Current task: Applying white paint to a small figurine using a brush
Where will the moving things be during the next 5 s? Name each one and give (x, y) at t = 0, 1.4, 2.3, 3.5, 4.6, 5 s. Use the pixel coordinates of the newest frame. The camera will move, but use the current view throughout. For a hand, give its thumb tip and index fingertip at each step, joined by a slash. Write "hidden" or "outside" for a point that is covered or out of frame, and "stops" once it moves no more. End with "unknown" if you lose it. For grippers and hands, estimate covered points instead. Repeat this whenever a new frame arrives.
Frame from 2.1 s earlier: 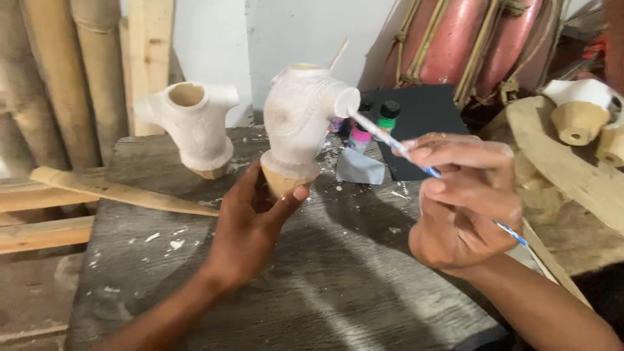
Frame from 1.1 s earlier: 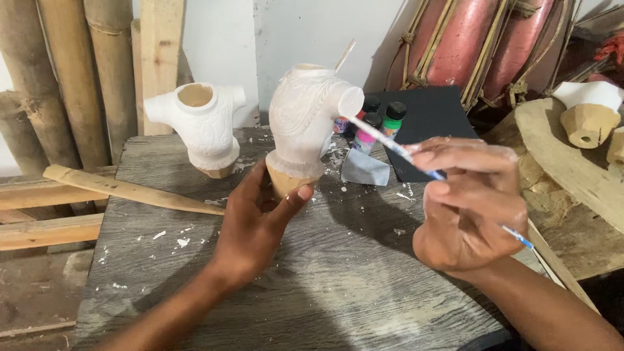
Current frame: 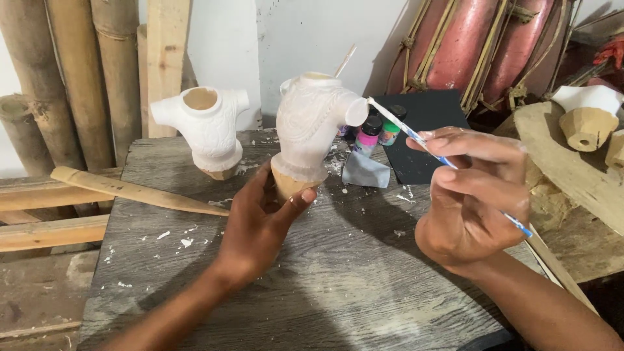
blue-handled paintbrush: (444, 160) (422, 178) (401, 181) (406, 167) (404, 176) (408, 175)
left hand: (312, 192)/(305, 169) (311, 192)/(300, 166) (303, 188)/(276, 149) (301, 186)/(277, 151) (305, 187)/(283, 154) (305, 189)/(286, 155)
right hand: (448, 180)/(449, 176) (422, 192)/(417, 194) (398, 193)/(389, 195) (400, 175)/(397, 171) (403, 180)/(403, 184) (405, 180)/(410, 182)

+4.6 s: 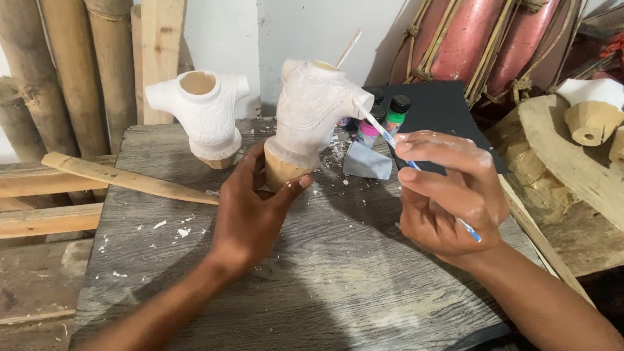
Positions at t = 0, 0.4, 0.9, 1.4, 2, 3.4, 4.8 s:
blue-handled paintbrush: (415, 168) (420, 166) (431, 168) (426, 162) (423, 160) (400, 180) (382, 185)
left hand: (308, 178)/(286, 143) (308, 179)/(288, 145) (310, 178)/(286, 144) (304, 176)/(268, 133) (300, 176)/(255, 131) stops
right hand: (414, 172)/(414, 176) (417, 171)/(422, 173) (428, 160)/(428, 168) (426, 163)/(424, 169) (423, 158)/(417, 166) (392, 185)/(387, 181) (386, 184)/(368, 194)

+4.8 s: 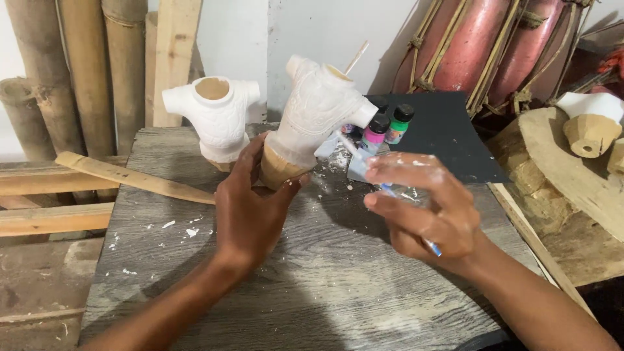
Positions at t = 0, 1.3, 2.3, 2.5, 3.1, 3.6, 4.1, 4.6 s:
blue-handled paintbrush: (386, 189) (381, 185) (378, 175) (422, 170) (457, 155) (453, 164) (446, 168) (457, 160)
left hand: (306, 179)/(265, 133) (302, 177)/(262, 133) (299, 175)/(263, 134) (302, 175)/(260, 136) (316, 181)/(308, 155) (314, 178)/(306, 159) (317, 180)/(306, 149) (314, 179)/(305, 151)
right hand: (390, 188)/(373, 197) (377, 197)/(363, 192) (365, 184)/(362, 181) (415, 172)/(407, 176) (453, 165)/(450, 164) (440, 164)/(452, 167) (446, 173)/(450, 171) (447, 160)/(450, 156)

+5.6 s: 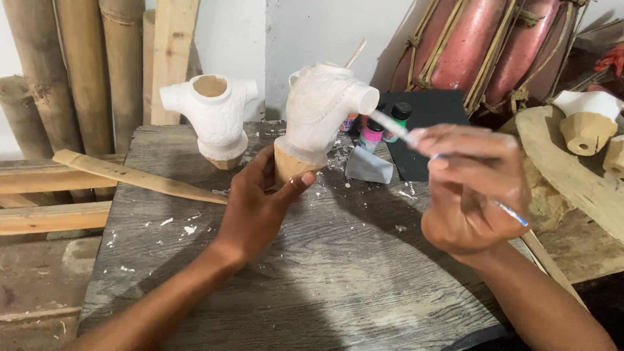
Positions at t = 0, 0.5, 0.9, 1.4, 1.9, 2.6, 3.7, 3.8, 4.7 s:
white-painted wooden torso figurine: (314, 120) (313, 120) (313, 120) (313, 119) (316, 121) (316, 121) (299, 128) (298, 132) (298, 139)
blue-handled paintbrush: (446, 163) (441, 164) (452, 153) (447, 164) (455, 160) (446, 167) (487, 136) (483, 139) (458, 156)
left hand: (313, 176)/(305, 154) (311, 176)/(303, 151) (312, 177)/(302, 149) (312, 176)/(302, 151) (314, 179)/(301, 148) (314, 178)/(306, 157) (300, 183)/(283, 140) (300, 183)/(284, 146) (297, 181)/(279, 147)
right hand: (437, 165)/(442, 168) (435, 165)/(437, 173) (446, 151)/(449, 158) (446, 158)/(447, 164) (435, 159)/(444, 164) (444, 162)/(448, 173) (505, 133)/(516, 126) (496, 134)/(509, 125) (464, 150)/(467, 146)

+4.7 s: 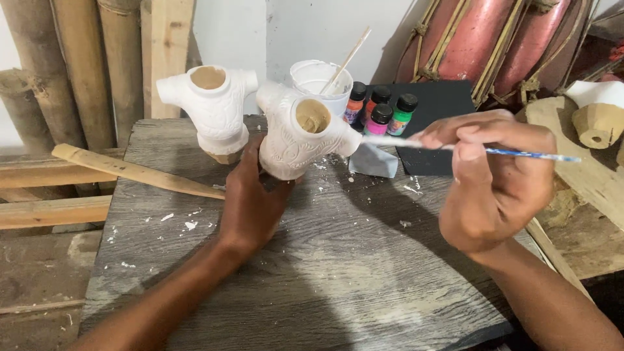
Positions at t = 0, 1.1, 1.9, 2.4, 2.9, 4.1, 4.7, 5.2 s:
blue-handled paintbrush: (466, 148) (459, 156) (456, 157) (426, 208) (419, 196) (371, 217) (357, 205) (357, 196)
left hand: (297, 175)/(278, 140) (296, 175)/(278, 140) (294, 175)/(280, 143) (297, 176)/(279, 145) (298, 174)/(278, 141) (299, 179)/(277, 142) (301, 182)/(283, 149) (307, 182)/(286, 161)
right hand: (472, 142)/(476, 137) (454, 153)/(451, 148) (455, 149)/(457, 153) (410, 210)/(401, 211) (416, 200)/(408, 198) (355, 216)/(354, 224) (334, 207)/(332, 207) (337, 203)/(331, 199)

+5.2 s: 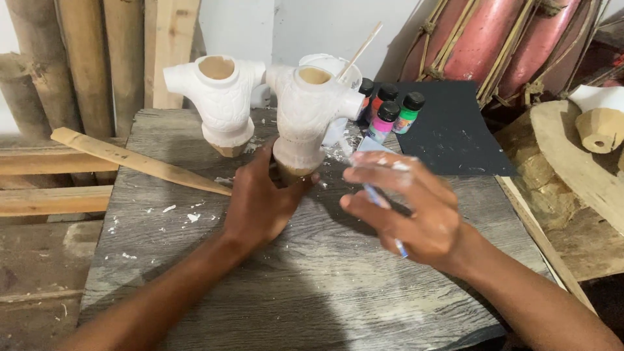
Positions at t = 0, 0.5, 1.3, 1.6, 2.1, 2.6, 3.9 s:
blue-handled paintbrush: (371, 193) (388, 174) (377, 177) (376, 178) (371, 181) (367, 182) (398, 165)
right hand: (351, 200)/(346, 195) (379, 178)/(361, 181) (373, 185)/(353, 188) (371, 185)/(353, 186) (368, 187)/(350, 194) (365, 188)/(347, 198) (390, 170)/(370, 180)

